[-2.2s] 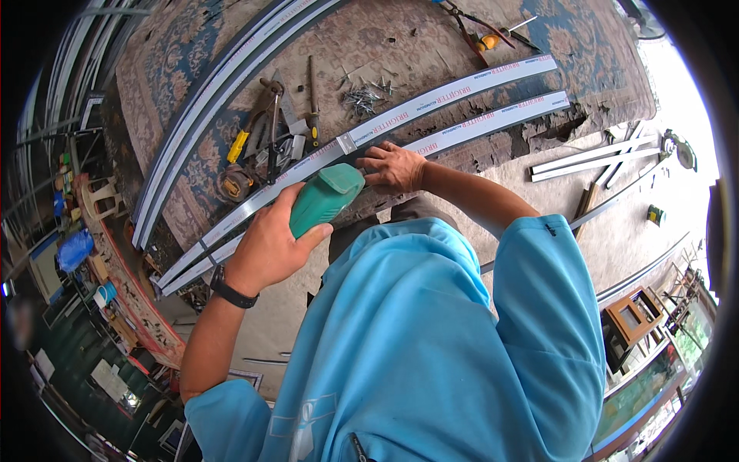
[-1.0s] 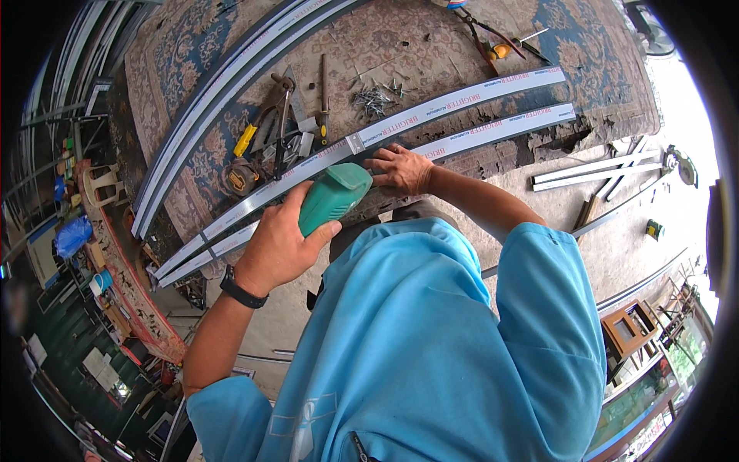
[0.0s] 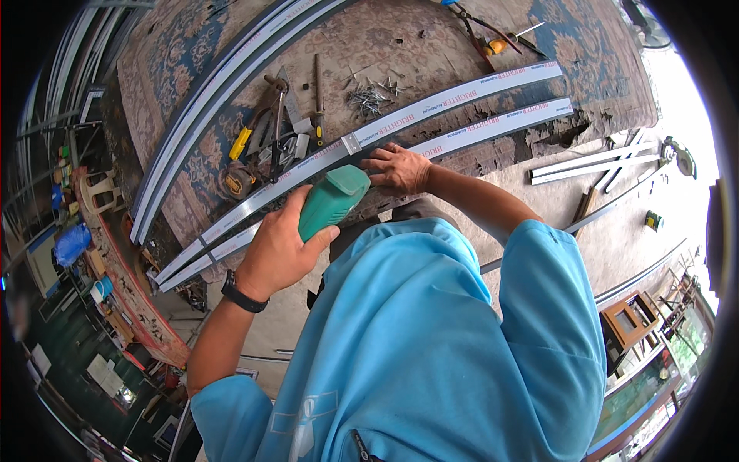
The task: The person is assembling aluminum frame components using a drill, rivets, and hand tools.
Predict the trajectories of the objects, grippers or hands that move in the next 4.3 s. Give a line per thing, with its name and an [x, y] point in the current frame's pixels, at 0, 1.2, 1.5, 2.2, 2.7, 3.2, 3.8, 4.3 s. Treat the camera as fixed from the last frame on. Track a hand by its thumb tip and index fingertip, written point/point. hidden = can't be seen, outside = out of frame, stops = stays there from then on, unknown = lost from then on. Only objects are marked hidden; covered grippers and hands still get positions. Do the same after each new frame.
green electric drill: [333, 199] [186, 203] [192, 200] stops
hand riveter with yellow grip: [264, 115] [264, 115] [264, 115] [249, 166] [343, 178] [343, 177] [297, 172] [332, 172]
small blind rivet: hidden hidden hidden hidden [319, 100] [317, 134] [309, 134] [316, 120]
left hand: [336, 230]/[312, 187] [214, 204]/[189, 193] [281, 138]/[268, 130] [257, 177]/[243, 165] [349, 196]/[344, 184] [351, 198]/[345, 187] [308, 176]/[306, 162] [320, 190]/[334, 171]
right hand: [381, 191]/[365, 181] [400, 135]/[397, 119] [388, 101]/[384, 100] [382, 94]/[380, 93] [333, 98]/[330, 92] [321, 116]/[319, 111] [323, 124]/[324, 121] [316, 118]/[317, 112]

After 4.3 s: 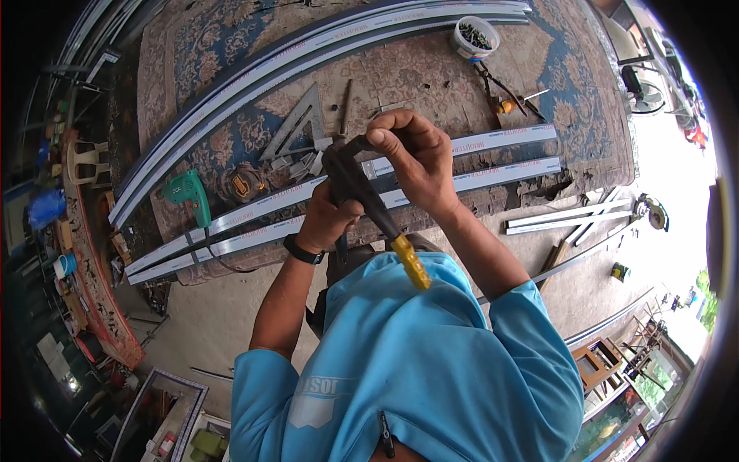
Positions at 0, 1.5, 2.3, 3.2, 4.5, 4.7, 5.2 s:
hand riveter with yellow grip: [360, 191] [347, 207] [356, 204] [350, 201] [337, 229] stops
aluminum frame profile with brackets: [381, 201] [370, 202] [367, 200] [365, 198] [374, 202] stops
left hand: [355, 203]/[360, 190] [358, 222]/[344, 202] [350, 221]/[348, 201] [343, 215]/[342, 193] [321, 272]/[305, 231] [324, 268]/[311, 244] [322, 267]/[311, 247]
right hand: [374, 136]/[373, 131] [377, 218]/[368, 187] [377, 213]/[366, 185] [371, 211]/[362, 185] [375, 199]/[352, 212] stops

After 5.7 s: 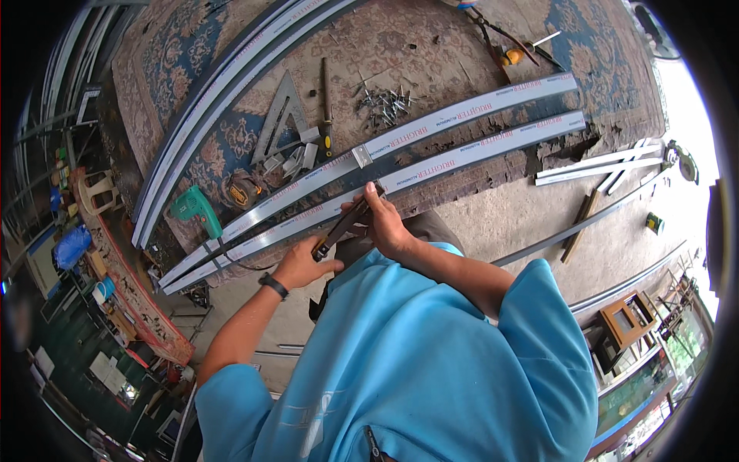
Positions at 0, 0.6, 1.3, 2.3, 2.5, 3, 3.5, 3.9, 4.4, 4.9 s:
hand riveter with yellow grip: [345, 222] [346, 219] [344, 214] [262, 126] [266, 127] stops
left hand: [337, 261]/[321, 233] [338, 262]/[324, 241] [341, 250]/[327, 241] [266, 161]/[253, 151] [277, 161]/[265, 152] [388, 205]/[384, 197] [389, 209]/[388, 201] [389, 209]/[380, 202] [389, 208]/[381, 199] [387, 208]/[383, 196]
right hand: [373, 181]/[354, 198] [371, 178]/[355, 196] [367, 177]/[352, 193] [387, 204]/[371, 175] [390, 200]/[374, 176] [400, 198]/[380, 175] [400, 198]/[382, 175] [401, 198]/[383, 175] [400, 198]/[382, 176] [395, 201]/[379, 176]

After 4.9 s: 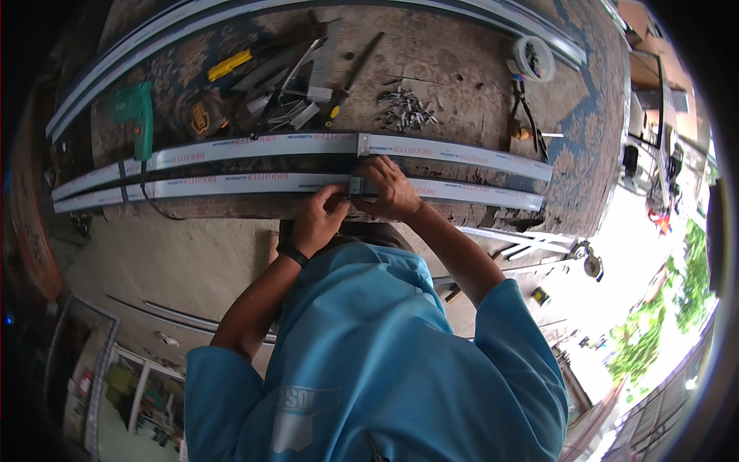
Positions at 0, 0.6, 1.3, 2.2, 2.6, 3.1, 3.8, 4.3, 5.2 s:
green electric drill: [136, 111] [136, 111] [124, 112] [128, 112] [128, 112] [128, 112] [137, 108] [104, 176] [332, 231]
aluminum frame profile with brackets: [356, 185] [345, 184] [342, 184] [344, 185] [344, 183] [347, 185] [358, 189] [352, 182] [339, 178]
left hand: [350, 205]/[349, 191] [297, 176]/[294, 154] [146, 118]/[114, 120] [336, 197]/[346, 171] [336, 197]/[343, 170] [190, 121]/[158, 98] [158, 107]/[119, 118] [106, 216]/[103, 186] [323, 280]/[303, 203]
right hand: [358, 202]/[358, 171] [350, 201]/[350, 172] [348, 202]/[348, 171] [398, 210]/[417, 187] [357, 213]/[366, 176] [350, 202]/[350, 170] [360, 206]/[360, 175] [354, 200]/[352, 170] [346, 196]/[343, 166]

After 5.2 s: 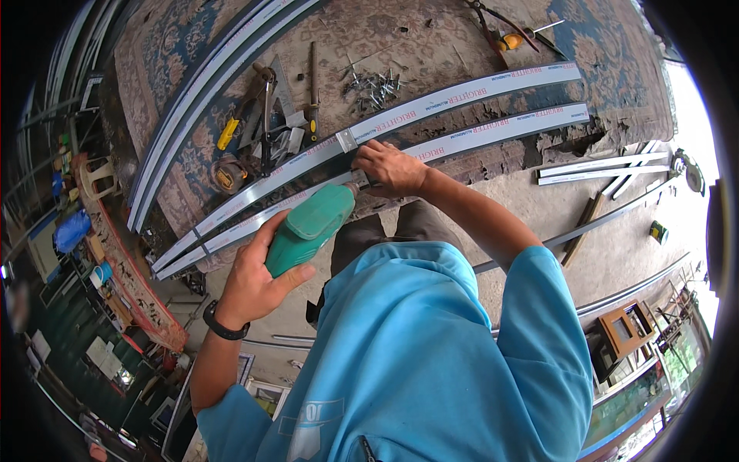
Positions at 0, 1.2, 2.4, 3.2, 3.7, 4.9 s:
green electric drill: [309, 228] [324, 214] [330, 207] [184, 214] [184, 188] [171, 203]
hand riveter with yellow grip: [254, 106] [254, 106] [254, 106] [254, 106] [254, 106] [200, 122]
left hand: [312, 270]/[289, 213] [324, 251]/[308, 197] [336, 242]/[315, 190] [198, 219]/[174, 204] [207, 185]/[180, 179] [219, 148]/[219, 150]
right hand: [373, 190]/[356, 165] [371, 190]/[354, 164] [372, 190]/[355, 165] [392, 186]/[372, 160] [392, 188]/[372, 162] [415, 67]/[414, 65]

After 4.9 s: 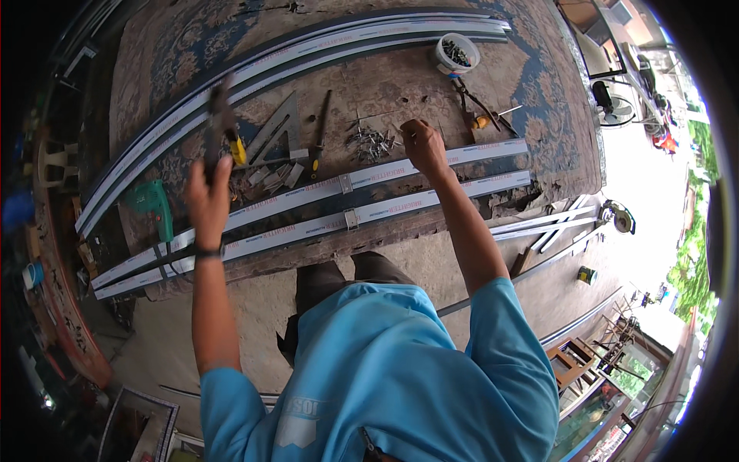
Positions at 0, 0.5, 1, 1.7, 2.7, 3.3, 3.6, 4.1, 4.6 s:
hand riveter with yellow grip: [221, 127] [299, 239] [325, 241] [319, 243] [331, 237] [349, 235] [346, 238] [329, 248] [324, 251]
small blind rivet: hidden hidden hidden hidden [389, 127] [361, 188] [361, 184] hidden hidden
left hand: [228, 160]/[220, 164] [301, 252]/[288, 236] [330, 257]/[316, 235] [328, 257]/[314, 237] [338, 253]/[323, 230] [355, 252]/[345, 232] [349, 256]/[339, 236] [333, 263]/[319, 237] [330, 265]/[314, 248]
right hand: [403, 132]/[401, 130] [369, 133]/[373, 135] [371, 146]/[373, 145] [367, 158]/[369, 161] [389, 130]/[390, 132] [374, 170]/[359, 188] [372, 171]/[357, 189] [402, 120]/[397, 124] [381, 131]/[382, 126]

